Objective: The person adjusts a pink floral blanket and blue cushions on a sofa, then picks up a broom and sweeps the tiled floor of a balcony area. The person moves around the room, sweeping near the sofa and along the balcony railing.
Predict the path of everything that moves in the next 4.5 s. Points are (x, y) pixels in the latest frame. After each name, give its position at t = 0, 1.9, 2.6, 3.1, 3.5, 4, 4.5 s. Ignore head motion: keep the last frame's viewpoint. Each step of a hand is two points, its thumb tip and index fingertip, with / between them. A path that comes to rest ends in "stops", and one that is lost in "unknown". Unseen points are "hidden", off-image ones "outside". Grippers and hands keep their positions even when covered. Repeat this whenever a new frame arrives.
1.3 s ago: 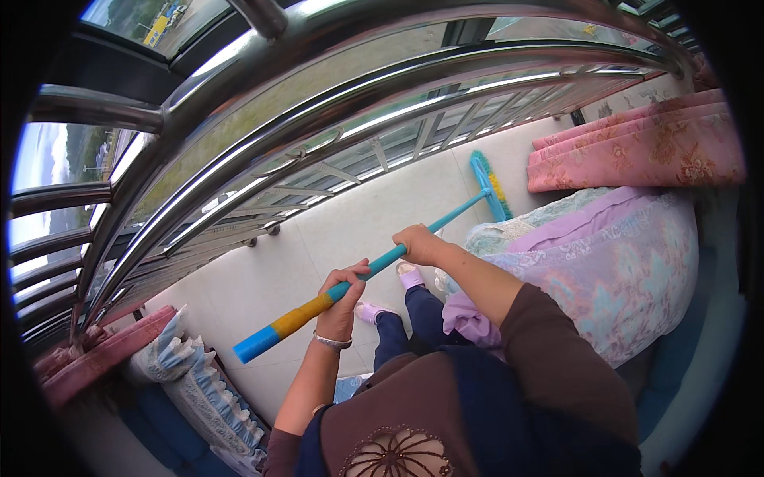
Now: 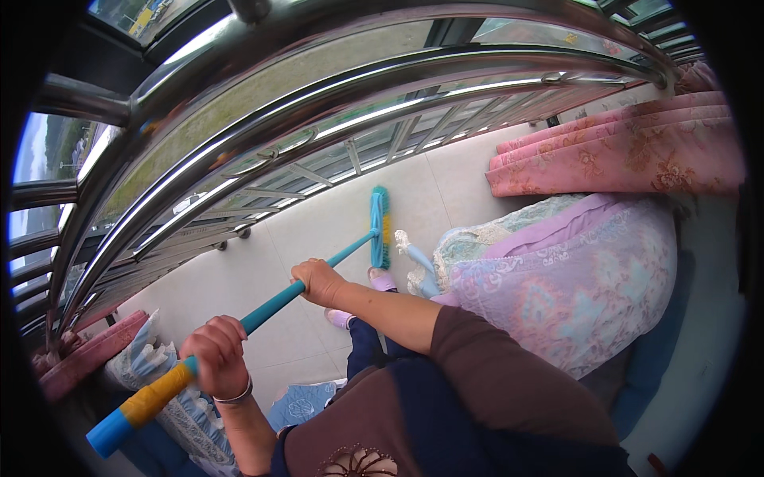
teal and yellow broom: (286, 296) (329, 249) (280, 317) (253, 378) (253, 391) (244, 393) (230, 424)
left hand: (204, 351)/(220, 364) (264, 283)/(267, 298) (229, 372)/(241, 376) (209, 439)/(219, 433) (213, 440)/(227, 444) (218, 446)/(227, 446) (212, 475)/(223, 476)
right hand: (295, 281)/(303, 282) (334, 249)/(335, 245) (309, 292)/(307, 291) (279, 344)/(282, 342) (275, 363)/(276, 362) (268, 359)/(265, 357) (247, 399)/(246, 397)

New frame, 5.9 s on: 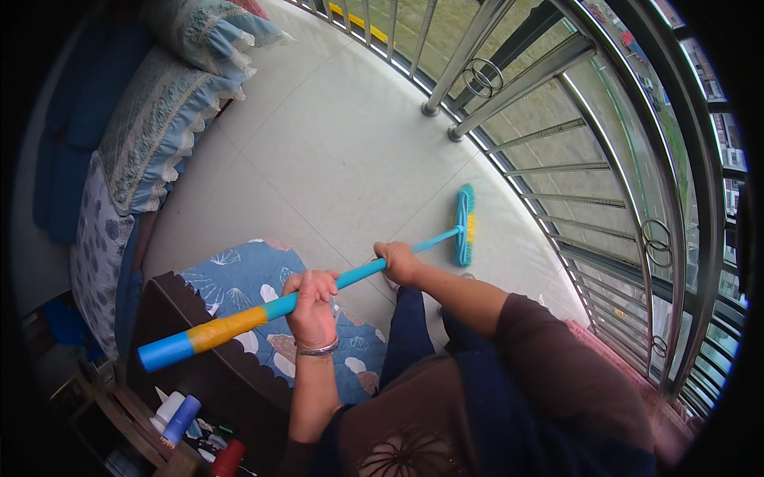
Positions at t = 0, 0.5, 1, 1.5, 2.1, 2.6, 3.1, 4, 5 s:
teal and yellow broom: (363, 272) (267, 281) (312, 270) (302, 239) (261, 203) (300, 198) (238, 248) (324, 212) (284, 136)
left hand: (298, 274)/(303, 295) (184, 344)/(206, 362) (241, 283)/(249, 302) (219, 288)/(234, 300) (179, 240)/(199, 260) (224, 218)/(237, 232) (149, 281)/(168, 284) (257, 247)/(274, 250) (242, 179)/(256, 176)
right hand: (373, 260)/(377, 258) (274, 265)/(286, 258) (332, 261)/(336, 255) (323, 230)/(326, 225) (282, 211)/(284, 203) (325, 202)/(327, 195) (255, 255)/(256, 248) (356, 186)/(353, 181) (306, 116)/(304, 117)

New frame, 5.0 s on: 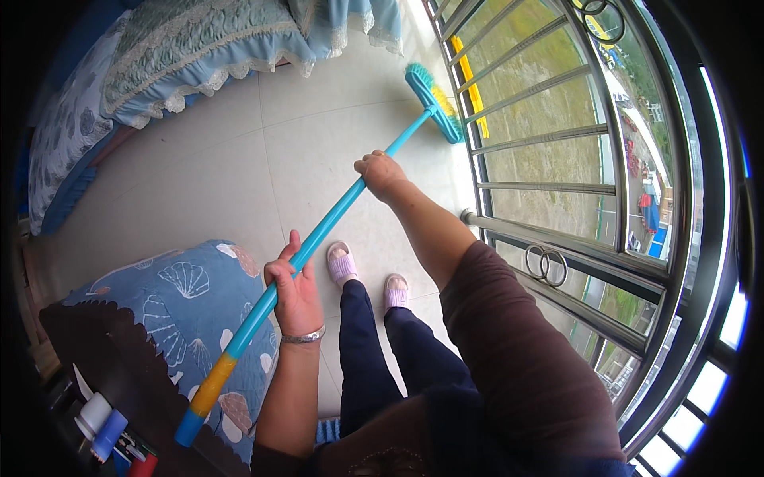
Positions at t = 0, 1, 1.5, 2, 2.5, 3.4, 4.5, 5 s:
teal and yellow broom: (339, 210) (344, 253) (242, 237) (275, 213) (334, 184) (291, 261) (212, 256) (255, 170)
left hand: (272, 272)/(289, 271) (239, 252)/(259, 276) (94, 340)/(130, 342) (165, 266)/(191, 273) (269, 225)/(287, 228) (183, 284)/(203, 298) (123, 307)/(145, 316) (147, 190)/(165, 196)
right hand: (368, 178)/(365, 178) (359, 241)/(368, 240) (270, 223)/(270, 217) (305, 204)/(304, 201) (364, 153)/(361, 153) (316, 240)/(326, 238) (242, 236)/(248, 231) (302, 158)/(306, 153)

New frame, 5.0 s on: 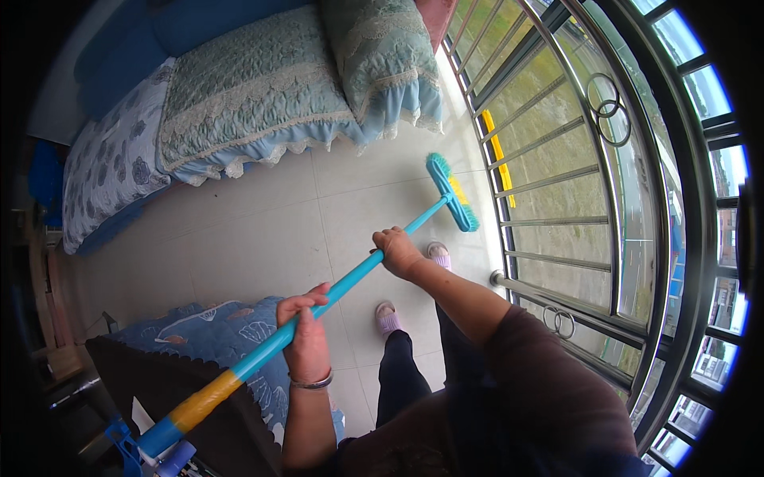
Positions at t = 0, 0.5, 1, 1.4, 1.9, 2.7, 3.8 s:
teal and yellow broom: (353, 277) (357, 216) (399, 191) (408, 140) (418, 68) (429, 62) (436, 126)
left hand: (299, 310)/(310, 312) (326, 246)/(328, 243) (386, 262)/(356, 238) (408, 268)/(391, 266) (444, 118)/(435, 121) (461, 84)/(460, 96) (456, 180)/(451, 186)
right hand: (375, 253)/(378, 250) (360, 224)/(359, 222) (391, 201)/(391, 201) (405, 133)/(403, 133) (416, 89)/(423, 83) (421, 73)/(426, 65) (428, 133)/(438, 122)

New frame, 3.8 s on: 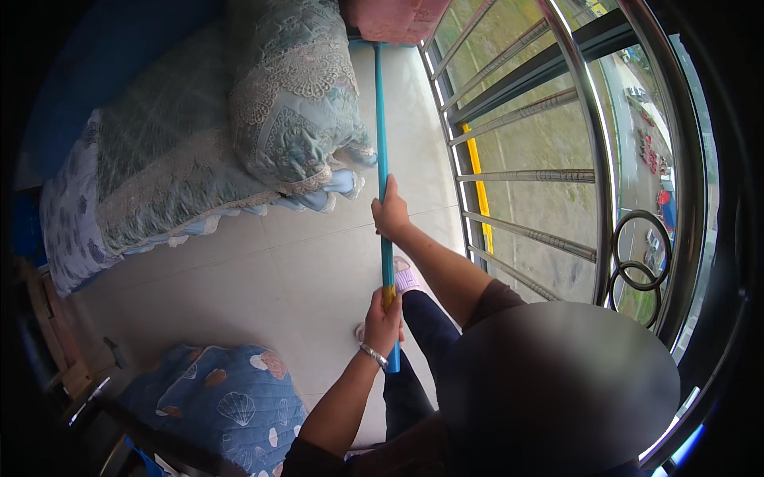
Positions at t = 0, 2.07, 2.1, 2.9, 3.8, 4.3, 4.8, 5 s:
teal and yellow broom: (384, 203) (369, 302) (365, 312) (386, 330) (385, 346) (382, 281) (363, 310) (366, 338)
left hand: (399, 301)/(396, 300) (387, 425)/(380, 425) (383, 436)/(376, 435) (391, 442)/(382, 441) (382, 461)/(375, 461) (397, 354)/(392, 356) (388, 407)/(384, 406) (384, 453)/(378, 450)
right hand: (376, 208)/(393, 182) (363, 305)/(374, 293) (360, 321)/(369, 312) (378, 340)/(390, 331) (374, 383)/(385, 374) (370, 276)/(385, 257) (366, 364)/(377, 345) (364, 417)/(373, 408)

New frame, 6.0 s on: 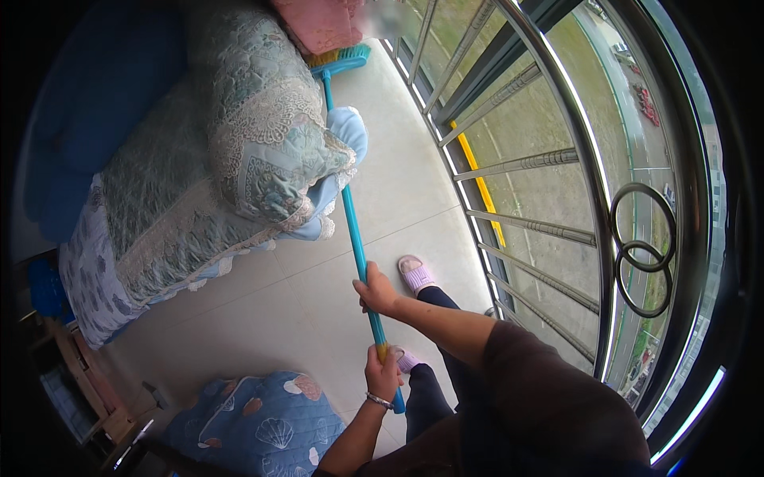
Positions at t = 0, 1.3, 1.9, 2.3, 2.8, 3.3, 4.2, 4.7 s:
teal and yellow broom: (356, 238) (381, 322) (411, 346) (393, 386) (372, 371) (351, 428) (293, 461) (289, 453)
left hand: (391, 348)/(389, 351) (401, 421)/(400, 422) (421, 433)/(416, 432) outside (381, 463)/(370, 459) outside outside outside
right hand: (354, 284)/(364, 274) (380, 352)/(395, 322) (401, 316)/(416, 294) (382, 399)/(396, 389) (368, 373)/(378, 362) (352, 392)/(361, 390) (293, 426)/(295, 432) (299, 413)/(299, 415)

